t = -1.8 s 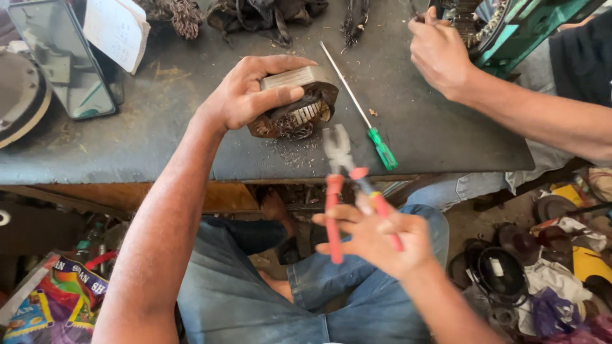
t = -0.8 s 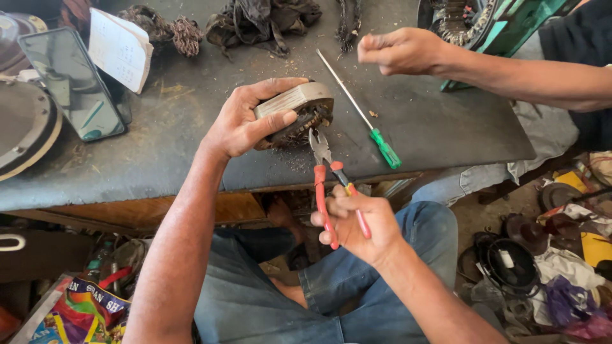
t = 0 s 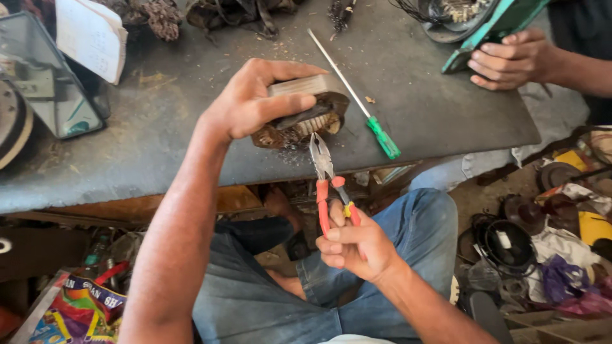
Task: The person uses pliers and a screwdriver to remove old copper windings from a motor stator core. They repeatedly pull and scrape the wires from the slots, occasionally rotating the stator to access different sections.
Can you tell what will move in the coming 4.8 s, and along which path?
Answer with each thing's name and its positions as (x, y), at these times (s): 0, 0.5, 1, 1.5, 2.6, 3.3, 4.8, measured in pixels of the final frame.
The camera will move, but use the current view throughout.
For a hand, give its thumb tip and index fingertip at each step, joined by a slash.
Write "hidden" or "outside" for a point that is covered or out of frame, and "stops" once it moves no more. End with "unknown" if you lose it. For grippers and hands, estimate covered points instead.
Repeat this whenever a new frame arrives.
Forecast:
motor stator core with copper windings: (301, 112) (294, 114) (294, 109) (299, 108) (319, 130) (320, 128) (313, 126)
red-handled pliers: (332, 189) (355, 192) (357, 178) (346, 187) (356, 207) (335, 195) (328, 184)
left hand: (305, 109)/(315, 79) (301, 99)/(313, 72) (301, 94)/(314, 70) (296, 78)/(315, 66) (323, 132)/(322, 95) (327, 138)/(323, 101) (324, 131)/(320, 94)
right hand: (333, 236)/(349, 228) (359, 234)/(360, 205) (365, 214)/(370, 193) (352, 224)/(353, 212) (389, 220)/(376, 236) (333, 230)/(331, 215) (334, 212)/(334, 190)

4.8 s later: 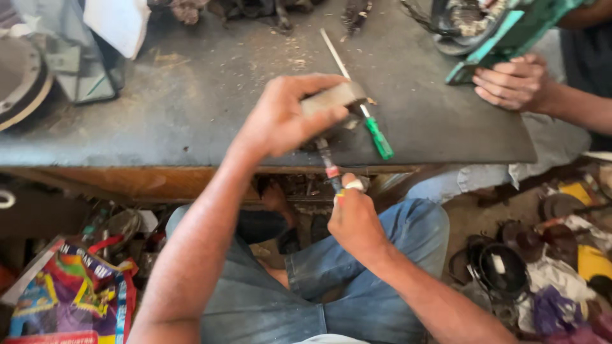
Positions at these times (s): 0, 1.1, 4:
motor stator core with copper windings: (327, 110) (314, 108) hidden
red-handled pliers: (333, 174) (346, 181) (399, 131)
left hand: (337, 114)/(337, 82) (316, 103)/(325, 76) (375, 48)/(368, 11)
right hand: (336, 200)/(338, 180) (376, 190)/(362, 201) (398, 130)/(381, 121)

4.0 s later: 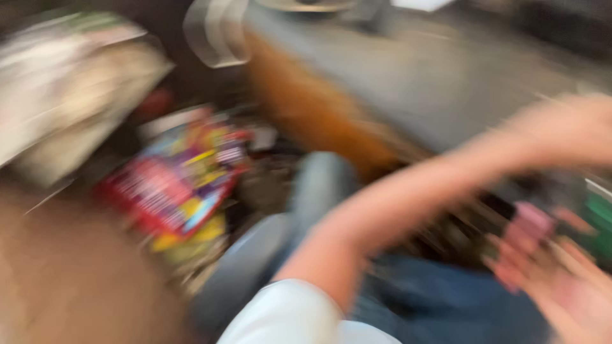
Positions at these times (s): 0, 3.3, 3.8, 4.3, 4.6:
motor stator core with copper windings: hidden hidden (492, 180) (509, 196) (504, 198)
red-handled pliers: (540, 229) hidden (473, 291) (454, 269) (448, 270)
left hand: outside outside (511, 180)/(519, 148) (513, 196)/(533, 172) (514, 202)/(525, 174)
right hand: (543, 228)/(524, 208) (406, 242)/(421, 211) (456, 322)/(462, 306) (459, 308)/(455, 301) (455, 300)/(445, 275)

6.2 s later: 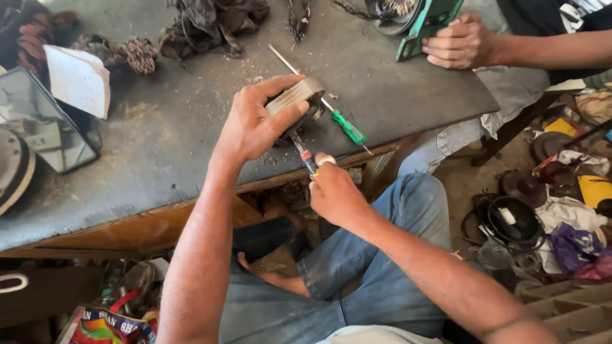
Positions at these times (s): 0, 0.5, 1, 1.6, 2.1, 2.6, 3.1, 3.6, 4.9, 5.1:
motor stator core with copper windings: (295, 107) (287, 103) (261, 113) (278, 126) (287, 129) (293, 127) (277, 117) (275, 120) (264, 110) (262, 112)
red-handled pliers: (307, 158) (305, 157) (300, 166) (332, 201) (330, 174) (311, 171) (313, 168) (306, 180) (334, 166) (333, 169)
left hand: (302, 108)/(297, 80) (287, 97)/(287, 73) (241, 88)/(256, 69) (283, 127)/(287, 95) (292, 135)/(298, 103) (294, 119)/(296, 88) (279, 110)/(282, 85) (270, 97)/(277, 80) (261, 89)/(270, 69) (259, 87)/(268, 68)
right hand: (314, 185)/(313, 163) (314, 189)/(308, 159) (319, 190)/(307, 168) (337, 224)/(326, 202) (337, 182)/(321, 176) (322, 193)/(312, 167) (318, 183)/(313, 175) (313, 210)/(313, 195) (349, 201)/(346, 188) (346, 203)/(341, 186)

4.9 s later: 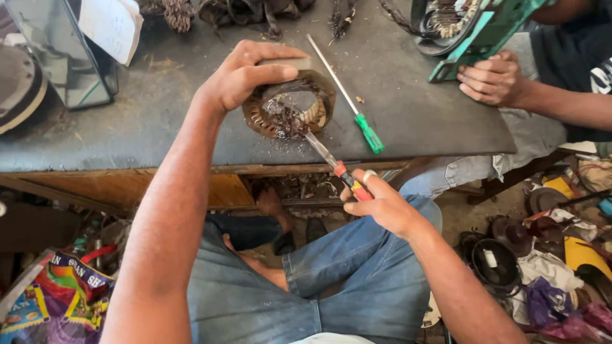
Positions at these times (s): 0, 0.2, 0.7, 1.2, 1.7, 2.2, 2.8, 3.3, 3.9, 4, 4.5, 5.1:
motor stator core with copper windings: (289, 99) (287, 100) (289, 101) (300, 104) (291, 110) (310, 117) (288, 97) (292, 101) (287, 100) (287, 101) (278, 95) (289, 98)
red-handled pliers: (340, 170) (339, 173) (327, 182) (318, 174) (317, 183) (333, 158) (322, 156) (314, 155) (313, 147) (312, 144) (380, 102) (395, 89)
green-handled screwdriver: (345, 95) (345, 95) (345, 95) (345, 95) (345, 95) (338, 93) (362, 95) stops
left hand: (292, 77)/(303, 62) (291, 76)/(302, 60) (293, 72)/(309, 60) (310, 101)/(312, 77) (291, 89)/(298, 72) (355, 95)/(339, 83) (291, 82)/(293, 61) (298, 83)/(299, 63) (290, 83)/(292, 60) (289, 86)/(290, 57) (270, 79)/(285, 75) (280, 86)/(290, 82)
right hand: (348, 207)/(347, 194) (344, 209)/(342, 191) (331, 218)/(324, 184) (318, 206)/(319, 187) (313, 201)/(304, 202) (343, 176)/(350, 156) (332, 190)/(328, 179) (316, 190)/(318, 173) (321, 180)/(314, 146) (321, 183)/(316, 156) (376, 144)/(388, 127) (275, 137)/(303, 106)

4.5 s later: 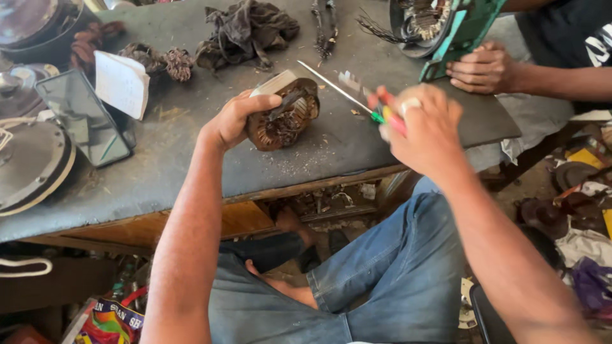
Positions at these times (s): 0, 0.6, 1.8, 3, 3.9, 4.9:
motor stator core with copper windings: (282, 110) (292, 111) (290, 112) (281, 103) (299, 90) (301, 104)
red-handled pliers: (379, 101) (390, 88) stops
left hand: (273, 96)/(287, 91) (282, 102)/(293, 97) (288, 122)/(287, 97) (279, 110)/(280, 99) (306, 81)/(293, 48) (301, 136)/(303, 65)
right hand: (380, 141)/(389, 123) (285, 148)/(307, 116) (279, 160)/(302, 116) (270, 156)/(288, 118) (361, 125)/(369, 109) (388, 134)/(401, 119)

